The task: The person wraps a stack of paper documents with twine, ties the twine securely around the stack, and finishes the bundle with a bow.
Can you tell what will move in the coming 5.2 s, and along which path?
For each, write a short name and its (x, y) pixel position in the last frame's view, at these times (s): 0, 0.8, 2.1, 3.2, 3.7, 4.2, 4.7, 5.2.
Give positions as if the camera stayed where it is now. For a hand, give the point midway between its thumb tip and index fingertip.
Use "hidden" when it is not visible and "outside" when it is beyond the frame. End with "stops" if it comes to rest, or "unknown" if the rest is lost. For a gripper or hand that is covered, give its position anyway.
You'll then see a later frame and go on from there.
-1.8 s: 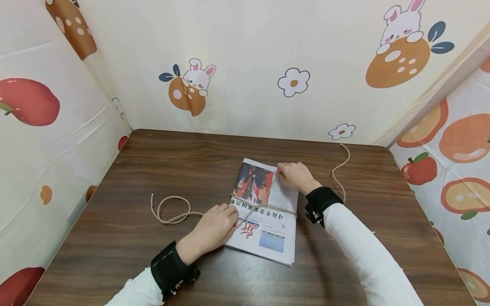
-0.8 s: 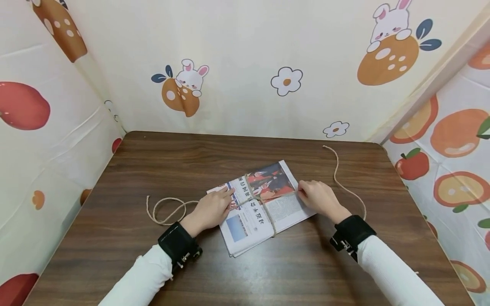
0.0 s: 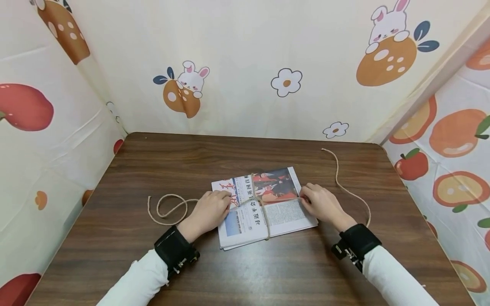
left hand: (227, 210) (225, 213) (221, 204) (216, 198) stops

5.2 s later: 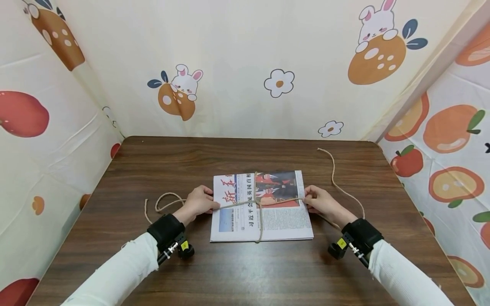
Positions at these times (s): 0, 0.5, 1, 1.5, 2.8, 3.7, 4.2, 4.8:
stack of folded newspapers: (260, 206) (261, 203) (260, 181) (262, 187) (258, 210) stops
length of beige twine: (257, 202) (258, 203) (258, 185) (262, 183) (255, 210) stops
left hand: (215, 201) (215, 204) (211, 182) (212, 183) (210, 214) (211, 215) (210, 214) (181, 203)
right hand: (305, 200) (306, 197) (311, 180) (310, 187) (314, 210) (343, 213) (353, 223) (345, 212)

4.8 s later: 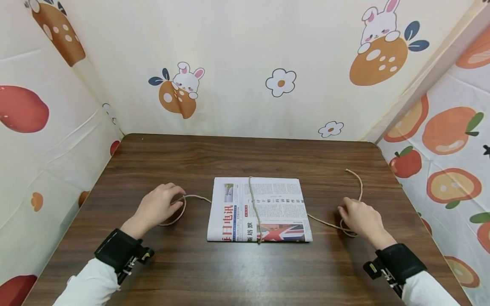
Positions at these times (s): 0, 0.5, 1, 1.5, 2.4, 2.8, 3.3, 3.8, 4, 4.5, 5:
left hand: (182, 201) (165, 207) (166, 195) (181, 177) (227, 181) (229, 185) (229, 191) (223, 200) (218, 205) (204, 225) (201, 224)
right hand: (344, 212) (330, 206) (320, 206) (303, 205) (255, 197) (238, 194) (232, 198) (244, 196) (246, 195) (248, 195) (250, 197)

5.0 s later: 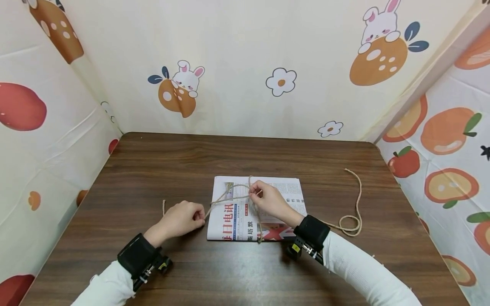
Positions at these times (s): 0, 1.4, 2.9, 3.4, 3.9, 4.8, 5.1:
left hand: (201, 223) (250, 197) (218, 199) (218, 199) (215, 197) (213, 200) (212, 200)
right hand: (250, 196) (256, 196) (324, 196) (323, 209) (352, 197) (371, 205) (379, 192)

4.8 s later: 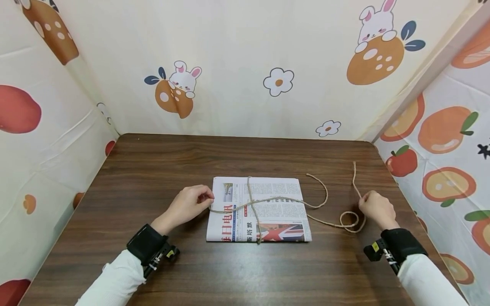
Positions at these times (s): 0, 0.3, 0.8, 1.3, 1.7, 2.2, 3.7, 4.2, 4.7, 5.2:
left hand: (211, 201) (210, 201) (216, 196) (236, 183) (251, 183) (249, 186) (233, 189) (237, 199) (245, 205) (245, 205)
right hand: (369, 205) (377, 191) (370, 167) (317, 166) (290, 174) (274, 176) (259, 218) (257, 216) (255, 216) (259, 212)

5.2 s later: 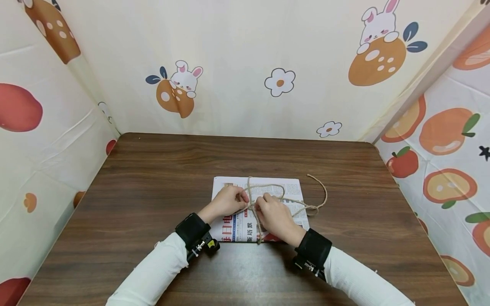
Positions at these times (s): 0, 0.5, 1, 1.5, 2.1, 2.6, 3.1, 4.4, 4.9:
length of beige twine: (253, 203) (253, 203) (255, 204) (257, 203) (257, 202) (258, 201) (259, 199) (258, 195) (260, 192)
left hand: (245, 205) (240, 189) (255, 205) (257, 206) (258, 206) (262, 206) (266, 207) (255, 243) (243, 230)
right hand: (259, 212) (263, 210) (263, 207) (266, 204) (280, 197) (296, 188) (296, 199) (295, 198) (303, 206)

